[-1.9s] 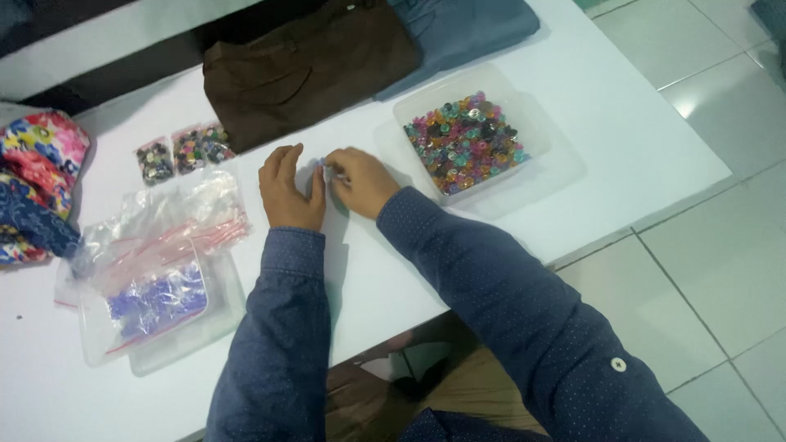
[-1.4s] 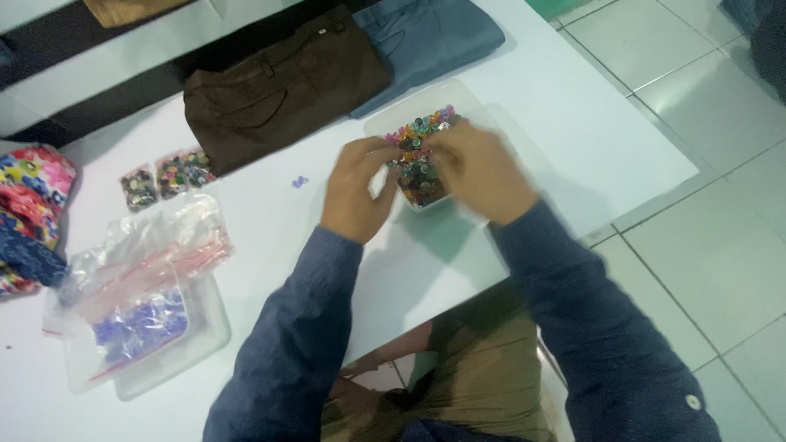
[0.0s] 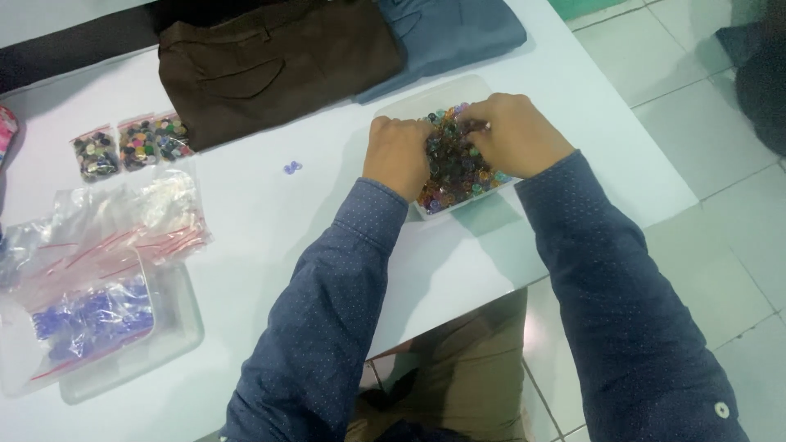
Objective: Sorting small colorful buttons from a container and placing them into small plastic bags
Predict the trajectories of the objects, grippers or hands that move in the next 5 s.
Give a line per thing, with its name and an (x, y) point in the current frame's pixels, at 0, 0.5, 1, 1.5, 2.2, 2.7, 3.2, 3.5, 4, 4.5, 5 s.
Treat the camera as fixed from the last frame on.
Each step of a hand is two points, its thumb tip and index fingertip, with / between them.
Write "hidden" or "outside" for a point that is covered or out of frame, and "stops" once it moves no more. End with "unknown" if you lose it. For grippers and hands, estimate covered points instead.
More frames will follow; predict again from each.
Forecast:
left hand: (412, 151)/(428, 137) (407, 151)/(422, 105) (443, 133)/(445, 117) (450, 135)/(451, 124) (427, 145)/(433, 140) (430, 140)/(437, 134) (442, 127)/(453, 118) (430, 125)/(437, 119) (427, 153)/(433, 138) (422, 155)/(429, 146) (430, 154)/(434, 133)
right hand: (474, 132)/(460, 118) (448, 141)/(436, 136) (457, 111)/(454, 118) (468, 130)/(464, 120) (473, 147)/(461, 137) (466, 128)/(460, 118) (458, 127)/(454, 115) (482, 126)/(478, 110) (468, 181)/(464, 182) (451, 178)/(441, 164) (479, 119)/(473, 121)

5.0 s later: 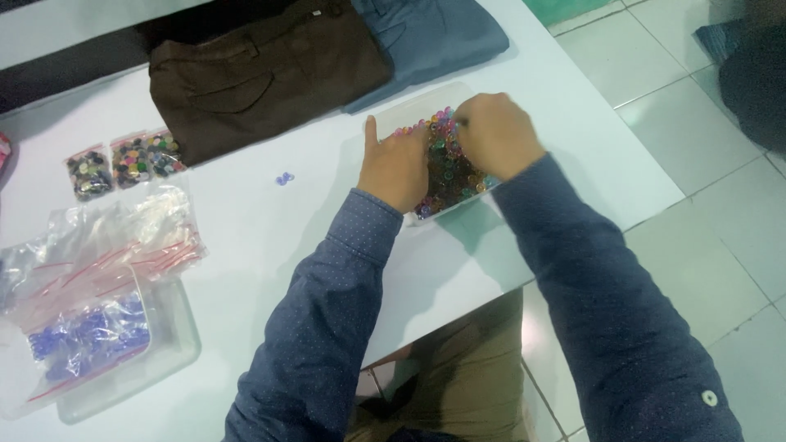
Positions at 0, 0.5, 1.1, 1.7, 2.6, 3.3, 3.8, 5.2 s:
translucent purple buttons: hidden hidden hidden (425, 136) (384, 142) (278, 190) (275, 187) hidden
left hand: (417, 160)/(421, 139) (407, 150)/(413, 141) (416, 157)/(421, 150) (414, 143)/(421, 136) (394, 139)/(392, 127) (278, 201)/(275, 195) (272, 196)/(268, 188) (331, 200)/(341, 188)
right hand: (465, 124)/(459, 126) (448, 138)/(436, 131) (461, 122)/(454, 117) (442, 132)/(432, 122) (398, 131)/(400, 116) (289, 193)/(281, 187) (284, 191)/(278, 180) (385, 201)/(372, 188)

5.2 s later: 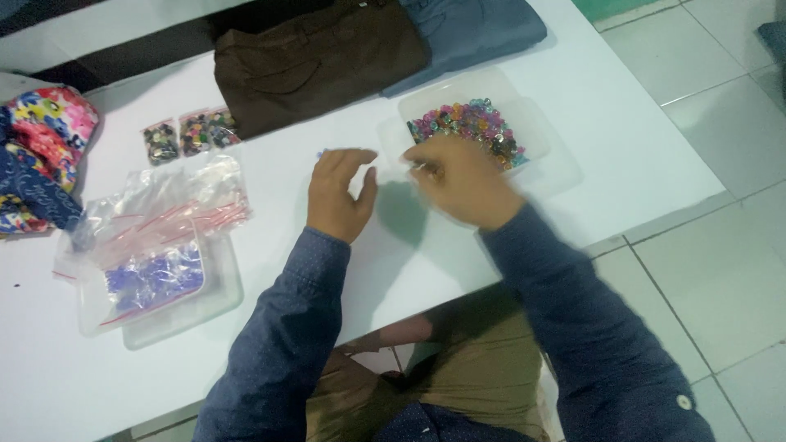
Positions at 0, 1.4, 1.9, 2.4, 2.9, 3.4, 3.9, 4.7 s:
left hand: (367, 169)/(377, 158) (423, 132)/(452, 107) (407, 129)/(428, 101) (409, 126)/(427, 103) (448, 118)/(454, 105) (442, 119)/(440, 117) (447, 136)/(449, 138) (438, 126)/(447, 118)
right hand: (415, 170)/(404, 158) (467, 130)/(455, 111) (488, 116)/(477, 114) (463, 116)/(454, 113) (457, 112)/(451, 116) (464, 127)/(454, 118) (506, 116)/(495, 114) (472, 128)/(460, 119)

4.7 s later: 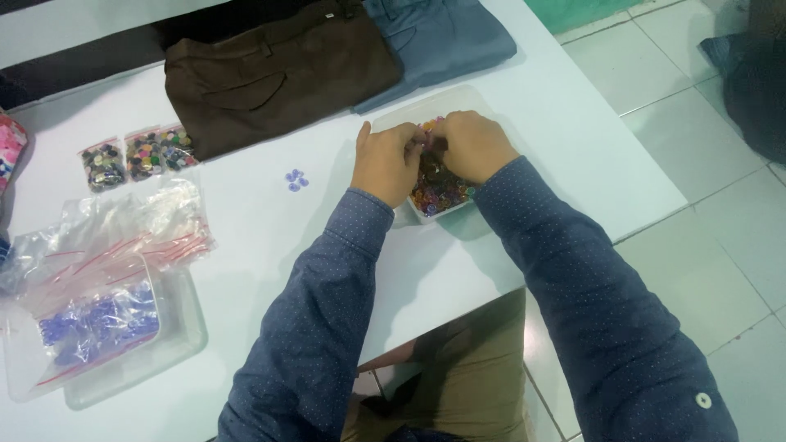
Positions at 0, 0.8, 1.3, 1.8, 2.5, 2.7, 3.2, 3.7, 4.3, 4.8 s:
translucent purple buttons: hidden hidden hidden hidden hidden hidden hidden (424, 140) (348, 157) (299, 190)
left hand: (415, 149)/(423, 141) (417, 145)/(424, 139) (431, 166)/(432, 161) (416, 156)/(418, 150) (411, 156)/(418, 149) (412, 156)/(417, 149) (407, 141)/(413, 135) (413, 145)/(421, 134) (335, 170)/(342, 150) (287, 200)/(289, 193)
right hand: (449, 149)/(436, 140) (453, 130)/(450, 124) (456, 159)/(442, 158) (449, 187)/(441, 176) (447, 148)/(431, 143) (451, 145)/(441, 136) (439, 143)/(429, 144) (436, 150)/(430, 142) (348, 169)/(342, 153) (301, 196)/(296, 192)

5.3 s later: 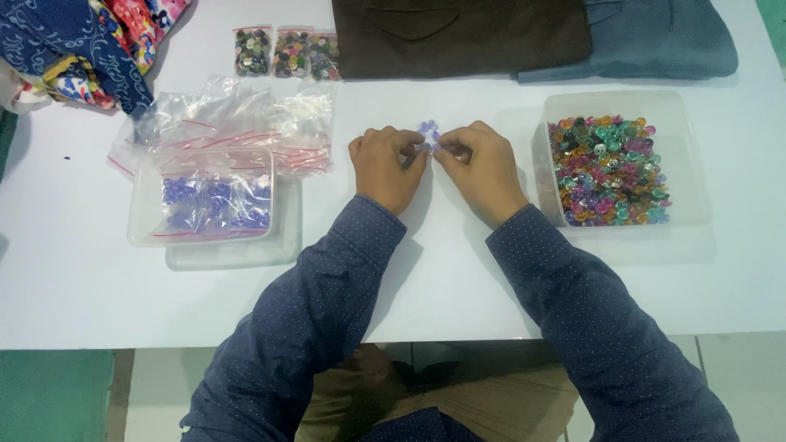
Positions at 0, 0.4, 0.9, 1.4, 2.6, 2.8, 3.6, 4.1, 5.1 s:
left hand: (421, 152)/(420, 143) (405, 147)/(408, 136) (409, 148)/(409, 139) (415, 152)/(415, 142) (572, 210)/(577, 202) (575, 179)/(580, 179) (588, 144)/(605, 148) (585, 146)/(597, 157) (603, 155)/(613, 141)
right hand: (441, 152)/(440, 144) (451, 143)/(447, 139) (447, 143)/(442, 142) (449, 149)/(445, 144) (642, 217)/(632, 229) (623, 202)/(621, 227) (629, 181)/(630, 163) (626, 179)/(622, 165) (610, 169)/(612, 153)

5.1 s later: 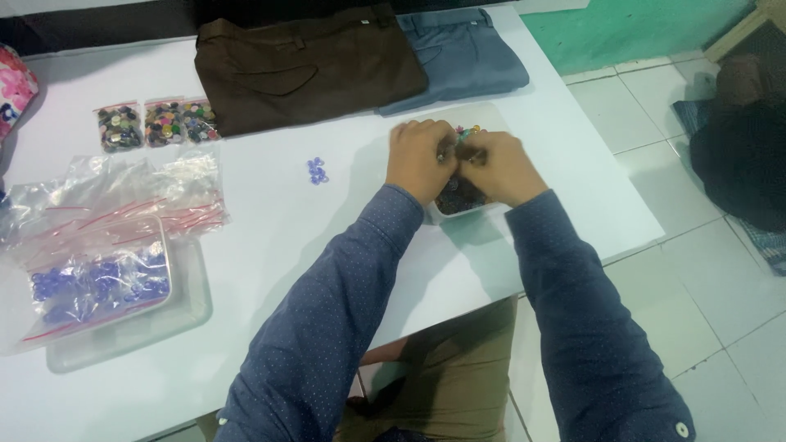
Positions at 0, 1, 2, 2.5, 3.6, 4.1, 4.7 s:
small purple button: hidden hidden hidden hidden hidden (449, 144) (320, 174)
left hand: (450, 155)/(454, 143) (441, 171)/(447, 168) (438, 159)/(444, 153) (436, 157)/(444, 150) (436, 156)/(444, 150) (445, 152)/(449, 141) (318, 183)/(316, 171)
right hand: (458, 164)/(456, 152) (477, 177)/(462, 173) (488, 151)/(482, 146) (491, 146)/(482, 137) (475, 142)/(470, 138) (455, 146)/(454, 139) (326, 178)/(314, 165)

